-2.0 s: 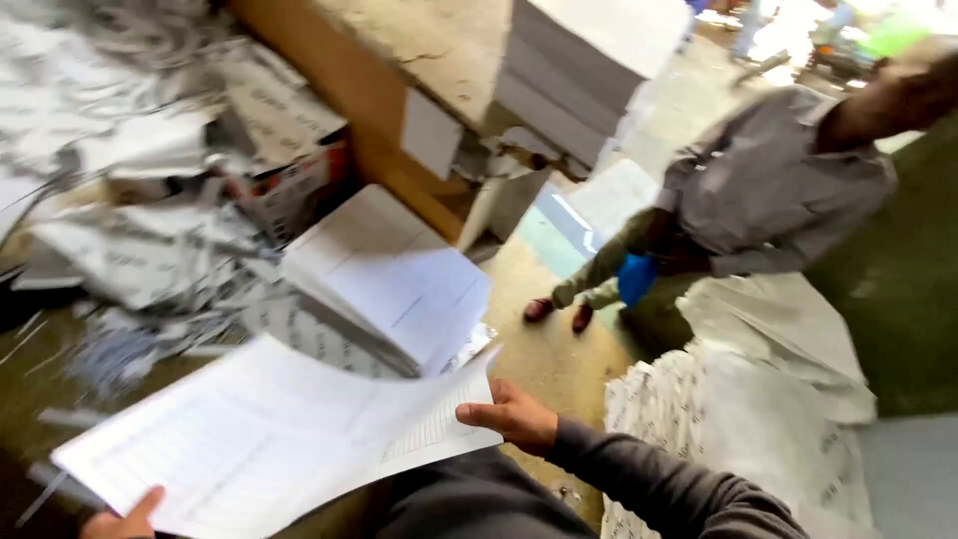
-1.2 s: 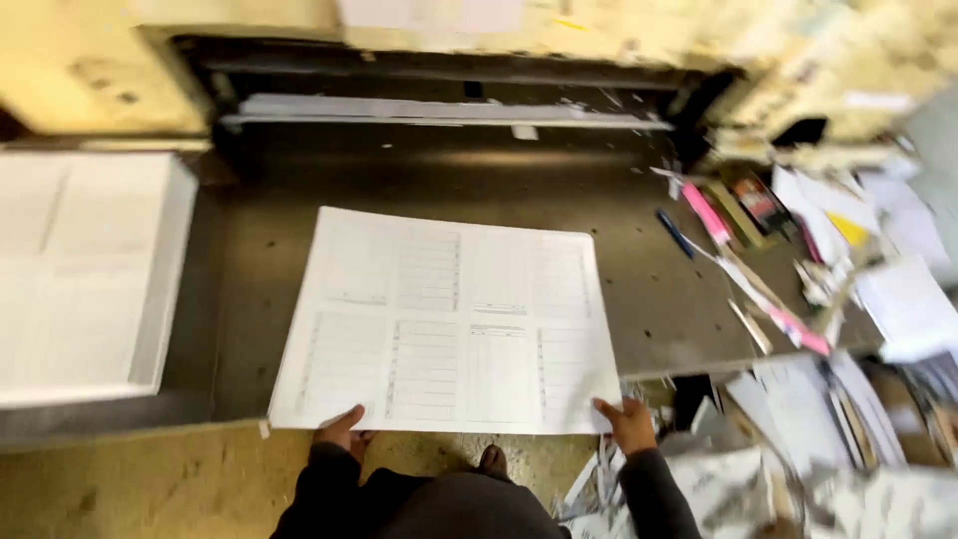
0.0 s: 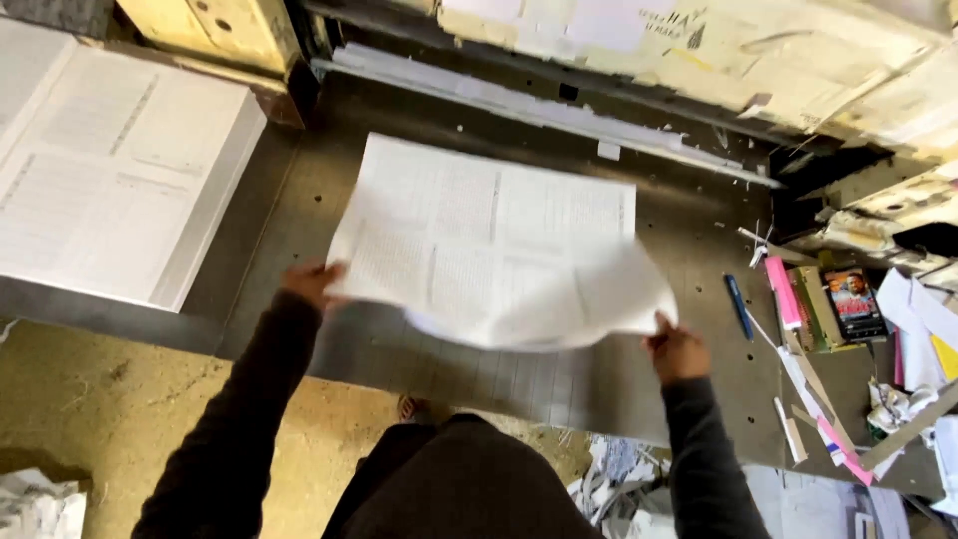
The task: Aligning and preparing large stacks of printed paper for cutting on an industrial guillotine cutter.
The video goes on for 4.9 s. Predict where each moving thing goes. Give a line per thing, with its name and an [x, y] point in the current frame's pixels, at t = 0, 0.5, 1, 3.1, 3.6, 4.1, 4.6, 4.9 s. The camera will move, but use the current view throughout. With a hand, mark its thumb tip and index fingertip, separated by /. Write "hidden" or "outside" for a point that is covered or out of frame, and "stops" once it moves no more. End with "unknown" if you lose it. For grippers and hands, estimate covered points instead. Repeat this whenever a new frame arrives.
stack of printed form sheets: [497, 247] [498, 325] [515, 299] [565, 258] [520, 294] [506, 292] [499, 305] [499, 333]
left hand: [355, 266]/[343, 264] [367, 293]/[357, 288] [373, 267]/[342, 260] [386, 258]/[358, 236] [422, 231]/[414, 231] [497, 381]/[475, 408] [521, 454]/[507, 453] [477, 485]/[483, 486]
right hand: [654, 325]/[657, 320] [642, 318]/[649, 322] [645, 271]/[663, 277] unknown

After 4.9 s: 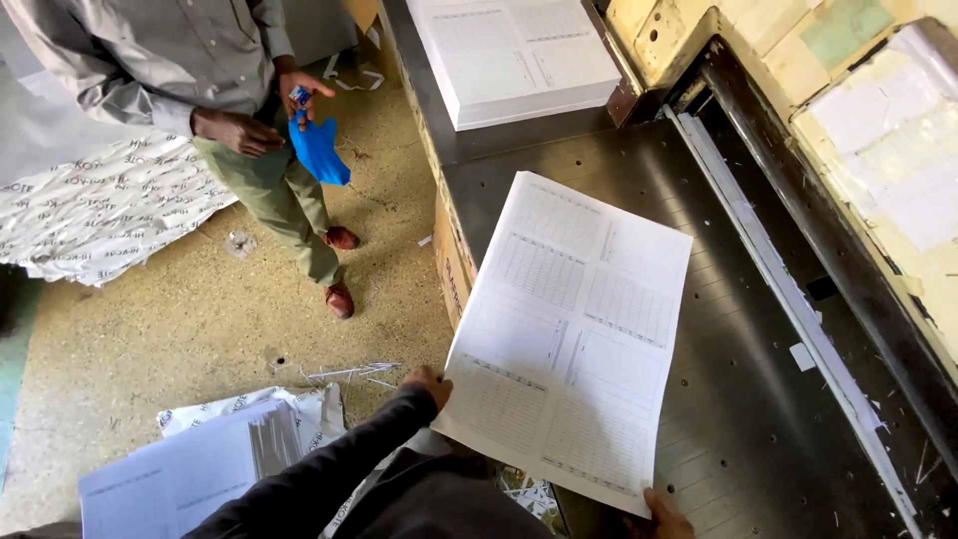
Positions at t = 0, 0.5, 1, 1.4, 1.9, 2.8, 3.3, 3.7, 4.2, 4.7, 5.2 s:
stack of printed form sheets: [573, 326] [592, 316] [564, 352] [559, 349] [779, 199] [759, 234] [765, 235] [774, 240] [762, 174] [602, 278] [599, 291]
left hand: [446, 384]/[445, 394] [466, 356]/[462, 362] [482, 327]/[470, 320] [506, 282]/[495, 273] [570, 158]/[564, 139] [660, 134]/[655, 84] [653, 137]/[656, 94] [656, 159]/[655, 120] [592, 208]/[609, 179] [536, 310]/[529, 306] [530, 308]/[527, 308]
right hand: [646, 486]/[634, 493] [704, 493]/[684, 464] [648, 394]/[654, 397] [657, 318]/[664, 325] outside [913, 337]/outside [898, 341]/[953, 354] [902, 350]/outside [930, 243]/outside [679, 214]/[697, 200] [635, 452]/[621, 456]

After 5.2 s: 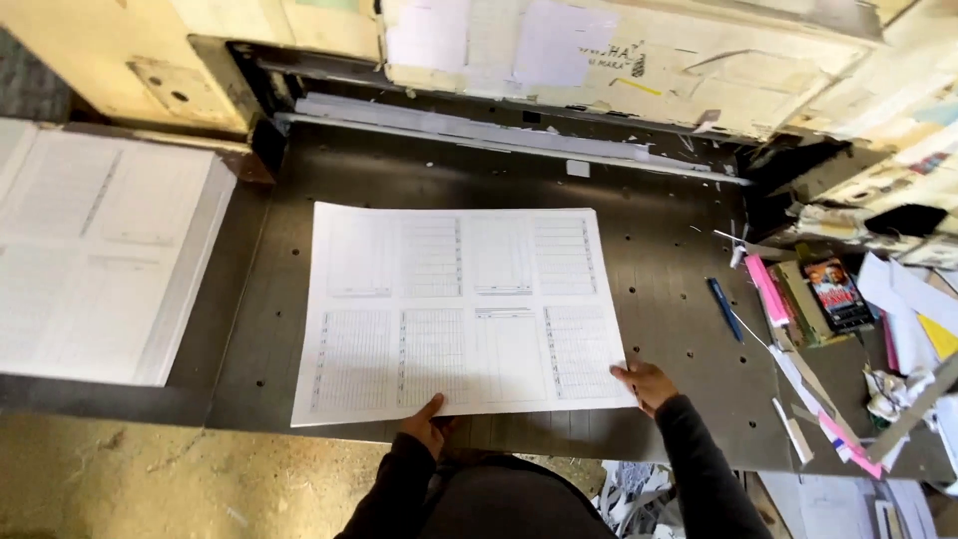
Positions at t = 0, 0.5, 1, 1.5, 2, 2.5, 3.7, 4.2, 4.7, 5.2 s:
stack of printed form sheets: [457, 311] [471, 299] [474, 337] [474, 338] [531, 265] [529, 326] [526, 341] [540, 340] [548, 337] [498, 318]
left hand: [443, 395]/[439, 391] [337, 371]/[325, 385] [346, 366]/[324, 374] [345, 287]/[309, 290] [227, 319]/[198, 295] [297, 310]/[259, 307] [321, 329]/[284, 310] [317, 321]/[284, 297] [339, 320]/[303, 295] [301, 305]/[275, 291]
right hand: [613, 368]/[608, 377] [598, 366]/[609, 374] [610, 331]/[618, 334] [591, 262]/[607, 269] [778, 293]/[793, 282] [736, 301]/[761, 291] [717, 335]/[736, 321] [745, 329]/[779, 291] [729, 325]/[761, 293] [702, 316]/[721, 308]

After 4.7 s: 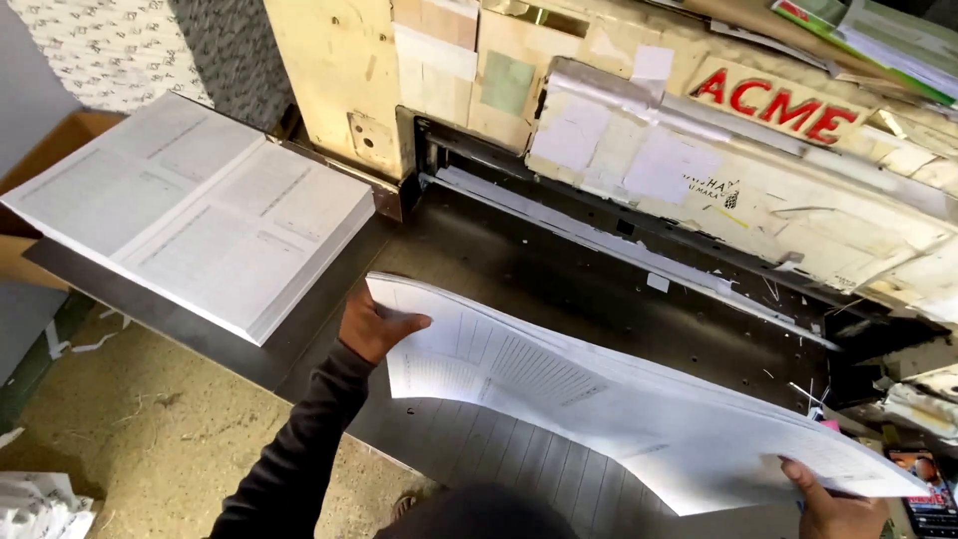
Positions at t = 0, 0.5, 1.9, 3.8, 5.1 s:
stack of printed form sheets: [599, 401] [558, 369] [523, 387] [496, 407] [498, 305]
left hand: [430, 321]/[411, 293] [403, 302]/[389, 285] [429, 324]/[411, 306] [367, 403]/[359, 388] [400, 368]/[414, 368]
right hand: [786, 458]/[827, 438] [758, 438]/[779, 435] [582, 323]/[616, 324] outside [538, 410]/[545, 395]

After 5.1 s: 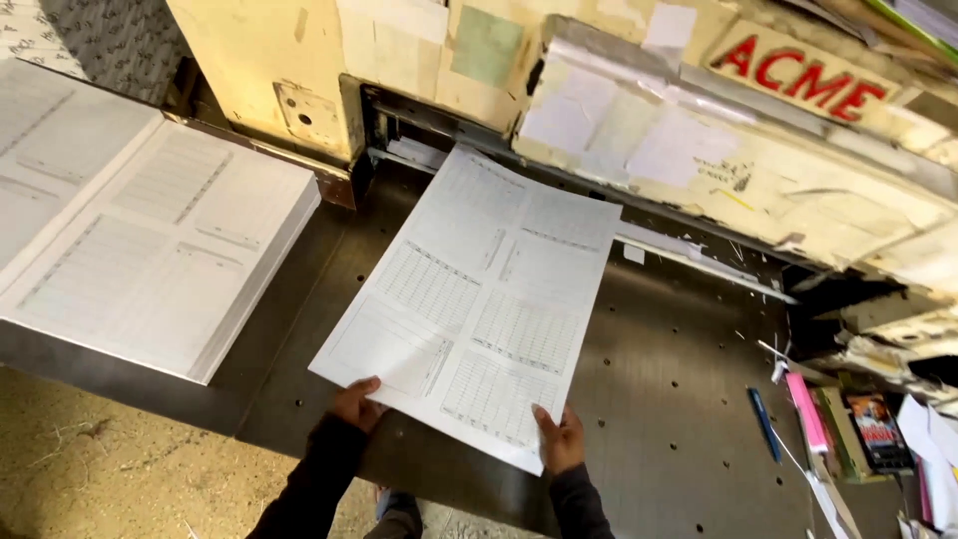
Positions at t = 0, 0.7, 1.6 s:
stack of printed form sheets: [479, 299] [446, 220] [446, 215]
left hand: [378, 380]/[392, 377] [430, 278]/[425, 292] [434, 271]/[422, 287]
right hand: [536, 410]/[538, 391] [506, 266]/[517, 264] [502, 287]/[516, 286]

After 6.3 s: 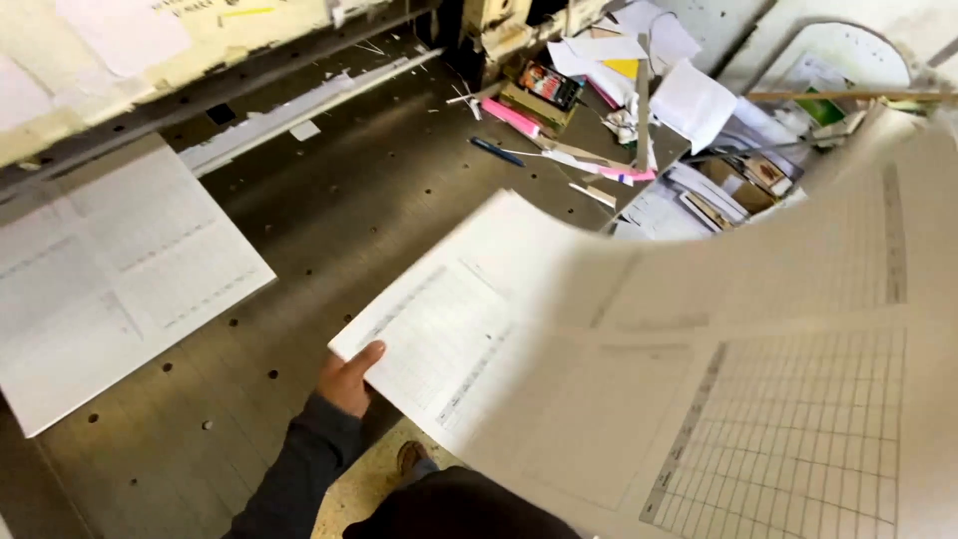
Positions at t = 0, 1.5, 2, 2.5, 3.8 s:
stack of printed form sheets: [674, 359] [447, 289] [441, 289] stops
left hand: [393, 345]/[386, 318] [429, 457]/[415, 469] [427, 459]/[414, 462] stops

